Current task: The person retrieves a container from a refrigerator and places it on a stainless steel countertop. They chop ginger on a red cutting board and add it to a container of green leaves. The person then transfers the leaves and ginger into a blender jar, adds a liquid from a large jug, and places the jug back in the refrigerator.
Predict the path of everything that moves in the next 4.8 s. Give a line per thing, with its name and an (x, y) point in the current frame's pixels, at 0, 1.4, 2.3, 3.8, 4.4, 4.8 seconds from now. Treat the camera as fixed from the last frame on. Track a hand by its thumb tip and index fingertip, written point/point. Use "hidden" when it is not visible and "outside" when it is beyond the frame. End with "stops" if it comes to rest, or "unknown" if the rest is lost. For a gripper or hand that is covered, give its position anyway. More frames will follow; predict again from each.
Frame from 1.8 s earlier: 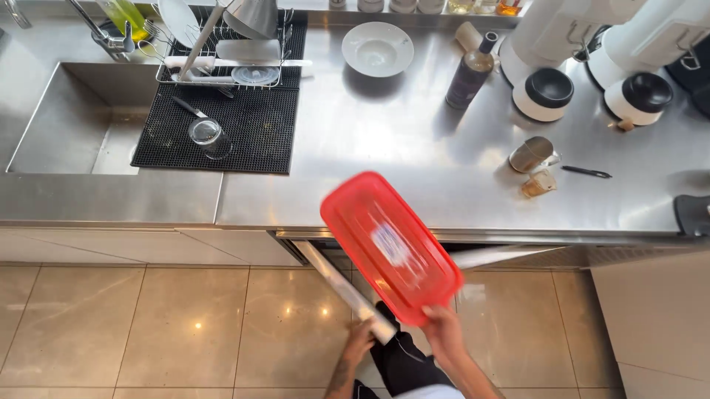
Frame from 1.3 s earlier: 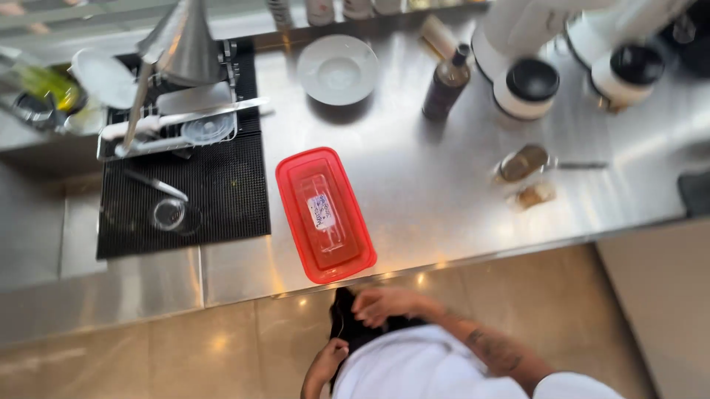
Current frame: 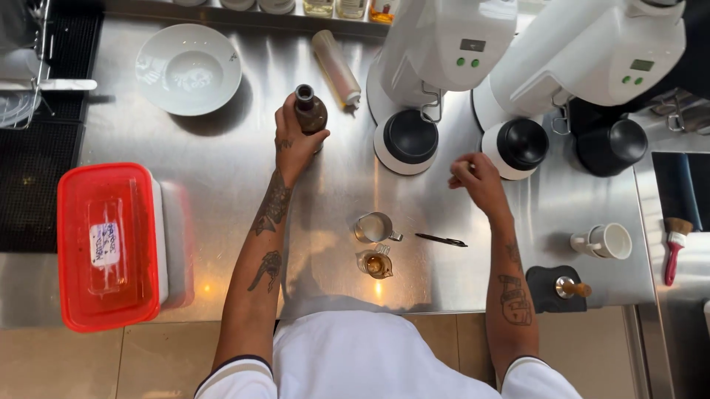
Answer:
dark glass bottle: (309, 114) (320, 139) (363, 32) (353, 24) stops
translucent squeeze bottle: (336, 69) (336, 69) (317, 46) (308, 53) stops
white deep plate: (189, 70) (189, 70) (189, 70) (123, 156) outside outside
left hand: (328, 132)/(294, 88) (290, 106)/(306, 76) (303, 46)/(292, 31) (38, 224)/(44, 211) outside outside
right hand: (457, 164)/(461, 161) (295, 98)/(309, 89) outside (75, 233)/(64, 179) (10, 206)/outside outside

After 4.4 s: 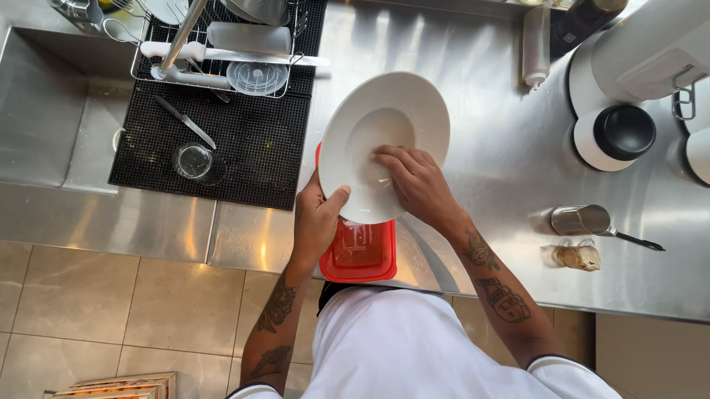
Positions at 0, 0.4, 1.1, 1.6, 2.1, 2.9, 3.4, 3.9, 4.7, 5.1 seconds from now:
red plastic lid: (357, 235) (357, 235) (357, 235) (357, 205) (358, 177) (416, 167) stops
clear plastic container of greens: hidden hidden hidden hidden (338, 235) (333, 256) (329, 248) stops
white deep plate: (384, 146) (339, 142) (256, 139) (256, 133) stops
small black-handled knife: (185, 122) (185, 122) (185, 122) (185, 122) (185, 122) (185, 122) (149, 129) (349, 219) (454, 178) (458, 173)
ginger root: hidden hidden hidden hidden (340, 243) (340, 243) (340, 243) (340, 243) (349, 240) (372, 170)
left hand: (346, 188)/(348, 175) (307, 180)/(307, 167) (254, 170)/(242, 165) (251, 215)/(257, 206) (300, 278)/(276, 268) (137, 153)/(144, 141) (122, 125)/(127, 124) (329, 226)/(329, 210) (355, 249)/(358, 231) (360, 177)/(351, 162)
right hand: (391, 173)/(375, 165) (357, 169)/(342, 163) (403, 229)/(408, 220) (346, 285)/(332, 269) (382, 236)/(375, 224) (422, 202)/(429, 191) (380, 228)/(387, 228) (348, 206)/(338, 205) (463, 188)/(458, 179) (467, 186)/(457, 178)

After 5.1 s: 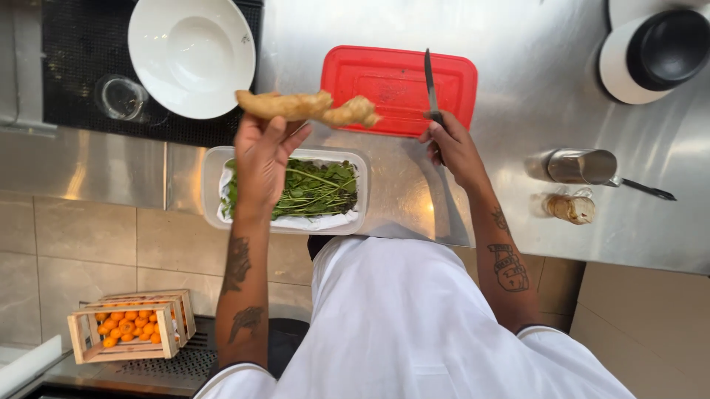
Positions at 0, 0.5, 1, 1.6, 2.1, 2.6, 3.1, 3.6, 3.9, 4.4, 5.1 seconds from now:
small black-handled knife: (433, 105) (424, 115) (417, 119) (412, 117) (413, 124) (421, 124) (426, 126) (441, 135) (427, 128) stops
ginger root: (307, 107) (364, 93) (360, 94) (359, 98) (361, 103) stops
left hand: (281, 120)/(276, 98) (356, 100)/(343, 91) (394, 113)/(391, 111) (396, 117)/(392, 115) (394, 117)/(392, 115) (393, 119)/(389, 116) (415, 118)/(408, 120) (414, 112)/(408, 119) (415, 113)/(408, 120) (414, 111)/(409, 119) (413, 118)/(409, 116)
right hand: (433, 125)/(424, 115) (441, 144)/(430, 117) (439, 146)/(423, 120) (434, 153)/(419, 118) (435, 158)/(420, 123) (445, 154)/(433, 126) (444, 160)/(432, 128) (461, 174)/(448, 141) (442, 164)/(431, 130) (452, 171)/(442, 138) (450, 167)/(438, 136)

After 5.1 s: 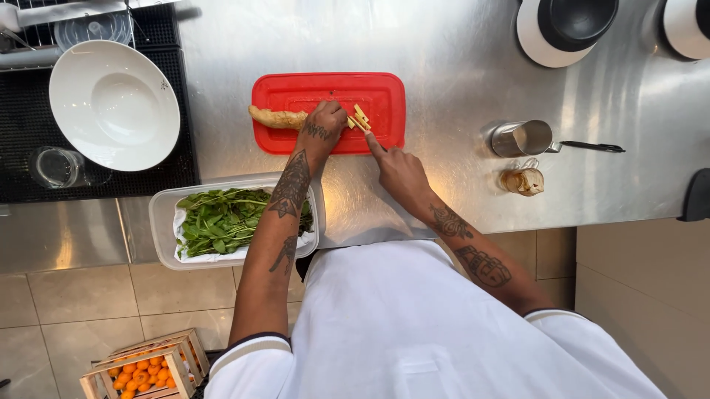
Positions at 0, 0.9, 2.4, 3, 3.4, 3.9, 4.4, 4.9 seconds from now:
small black-handled knife: (366, 132) (387, 154) (307, 157) stops
ginger root: (295, 119) (289, 119) (277, 119) stops
left hand: (346, 122)/(342, 122) (336, 121)/(338, 107) (243, 200)/(241, 196) (246, 204)/(247, 200) (259, 199)/(260, 197) (201, 204)/(204, 205) (216, 210)/(201, 204) (189, 218)/(188, 217)
right hand: (388, 165)/(369, 137) (414, 178)/(397, 151) (259, 205)/(253, 204) (279, 170)/(277, 159) (310, 146)/(299, 133) (230, 202)/(229, 197) (221, 209)/(218, 202) (246, 213)/(233, 207)

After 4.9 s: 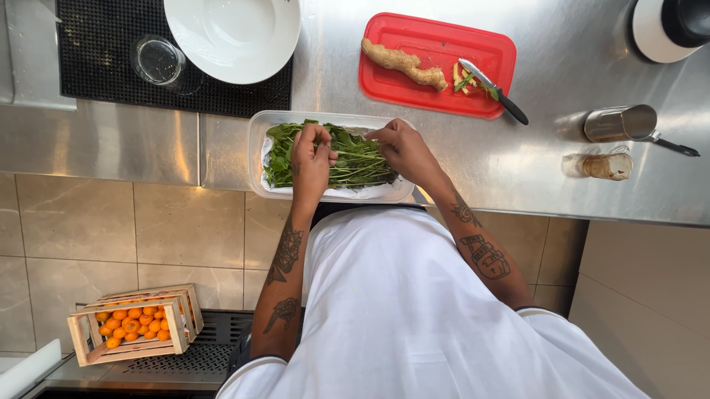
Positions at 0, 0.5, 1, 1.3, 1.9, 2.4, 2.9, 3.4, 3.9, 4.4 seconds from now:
thin herb stem: hidden hidden hidden hidden (360, 129) (378, 124) (420, 110) (424, 86) (419, 75) (414, 63)
left hand: (324, 144)/(327, 142) (352, 151)/(357, 147) (374, 154)/(359, 132) (356, 146)/(358, 133) (349, 133)/(354, 128) (357, 131)/(367, 119) (400, 125)/(396, 114) (402, 119)/(405, 110) (417, 104)/(417, 99) (426, 89)/(428, 84)
right hand: (381, 149)/(370, 140) (399, 120)/(402, 120) (378, 161)/(369, 141) (432, 109)/(430, 103) (370, 149)/(372, 120) (459, 91)/(462, 97) (407, 120)/(409, 125) (433, 117)/(441, 77) (477, 83)/(479, 83) (428, 115)/(430, 96)

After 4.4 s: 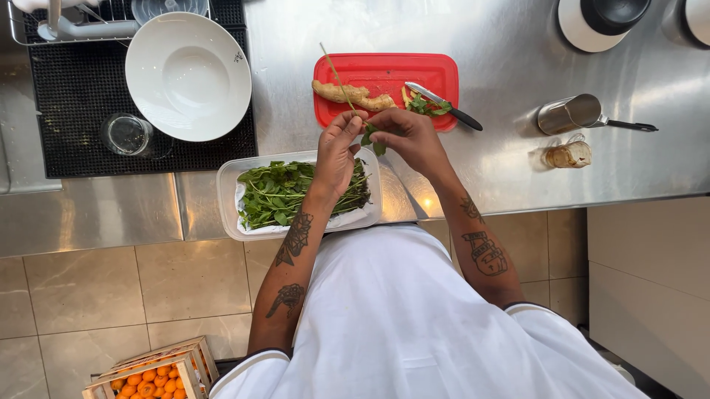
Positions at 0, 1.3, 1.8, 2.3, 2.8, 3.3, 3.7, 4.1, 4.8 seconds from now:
thin herb stem: (347, 98) (289, 125) (271, 139) stops
left hand: (362, 119)/(365, 113) (266, 129)/(270, 134) (233, 152)/(225, 141) (277, 171)/(279, 166) (274, 173)/(262, 163) (303, 151)/(278, 149) (230, 151)/(236, 140) (247, 190)/(239, 200) (318, 169)/(322, 164)
right hand: (370, 141)/(368, 123) (353, 157)/(352, 155) (300, 178)/(296, 176) (310, 179)/(308, 162) (289, 191)/(280, 161) (341, 156)/(338, 148) (411, 103)/(406, 99) (292, 175)/(296, 171) (342, 145)/(337, 143)

